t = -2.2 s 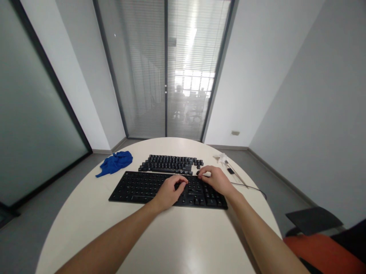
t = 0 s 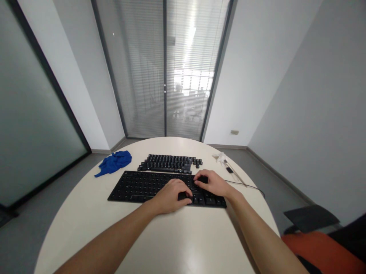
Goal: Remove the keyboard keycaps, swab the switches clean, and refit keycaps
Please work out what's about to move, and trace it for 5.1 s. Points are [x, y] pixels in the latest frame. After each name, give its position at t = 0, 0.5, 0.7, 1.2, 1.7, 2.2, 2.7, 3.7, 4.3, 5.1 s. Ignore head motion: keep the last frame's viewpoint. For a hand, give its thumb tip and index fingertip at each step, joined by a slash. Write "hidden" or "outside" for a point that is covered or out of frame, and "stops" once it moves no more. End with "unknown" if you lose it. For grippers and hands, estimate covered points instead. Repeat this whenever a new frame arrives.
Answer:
black keycap: [197, 166] [197, 166] [197, 166] [197, 166] [197, 166] [197, 166] [197, 166] [198, 171] [193, 188] [194, 189]
left hand: [191, 202]/[192, 198] [192, 203]/[193, 201] [192, 203]/[193, 201] [192, 202]/[192, 201] [190, 202]/[190, 204] [188, 205]/[192, 201] [187, 202]/[191, 200] [186, 193]/[190, 193] [184, 191]/[189, 188] [184, 191]/[189, 189]
right hand: [196, 182]/[194, 181] [197, 182]/[193, 176] [197, 181]/[193, 177] [197, 176]/[195, 172] [198, 175]/[196, 169] [197, 174]/[196, 167] [197, 174]/[196, 169] [198, 174]/[198, 170] [197, 195]/[193, 191] [196, 196]/[195, 193]

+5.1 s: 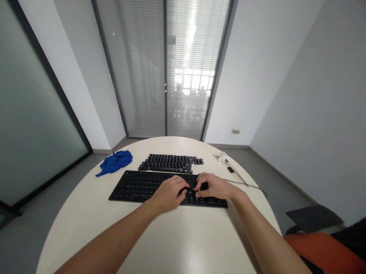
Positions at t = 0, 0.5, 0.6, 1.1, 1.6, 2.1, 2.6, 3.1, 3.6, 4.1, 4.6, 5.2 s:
black keycap: [202, 163] [202, 163] [202, 163] [202, 163] [202, 163] [202, 163] [201, 163] [200, 176] [199, 181] stops
left hand: [185, 191]/[189, 189] [188, 197]/[195, 195] [188, 198]/[196, 196] [189, 204]/[196, 197] [190, 204]/[196, 197] [189, 205]/[196, 195] [189, 205]/[196, 195] [189, 204]/[196, 194] [189, 204]/[197, 194] [190, 204]/[198, 194] [191, 210]/[202, 192] [192, 208]/[201, 191]
right hand: [197, 196]/[195, 193] [197, 188]/[194, 187] [197, 189]/[195, 184] [198, 191]/[194, 175] [197, 183]/[194, 176] [205, 169]/[205, 164] [204, 166]/[202, 163] [202, 177]/[199, 177] [200, 184]/[198, 183] [201, 186]/[199, 184] stops

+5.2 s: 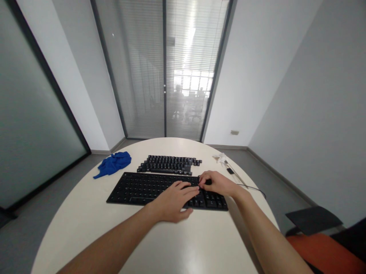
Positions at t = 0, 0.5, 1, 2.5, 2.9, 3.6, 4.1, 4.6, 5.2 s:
black keycap: [198, 164] [198, 164] [198, 164] [192, 184] [192, 185] [194, 185] [194, 186] [194, 186] hidden
left hand: [191, 211]/[201, 193] [190, 208]/[198, 187] [191, 208]/[195, 191] [181, 183]/[186, 178] [186, 191]/[193, 184] [191, 196]/[196, 187] [192, 209]/[195, 188] [194, 208]/[195, 188] [192, 207]/[192, 186]
right hand: [201, 186]/[200, 189] [201, 174]/[199, 175] [200, 168]/[198, 163] [193, 187]/[192, 185] [196, 187]/[190, 184] [197, 186]/[195, 186] [197, 187]/[195, 188] [198, 187]/[196, 189] [201, 171]/[199, 171]

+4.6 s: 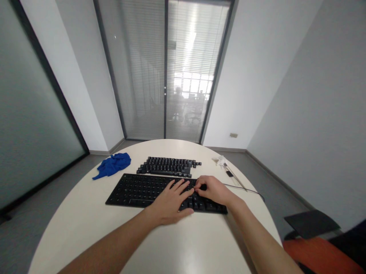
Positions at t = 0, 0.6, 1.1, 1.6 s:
right hand: [198, 190]/[196, 191] [201, 174]/[199, 173] [196, 170]/[194, 164] [200, 172]/[199, 171]

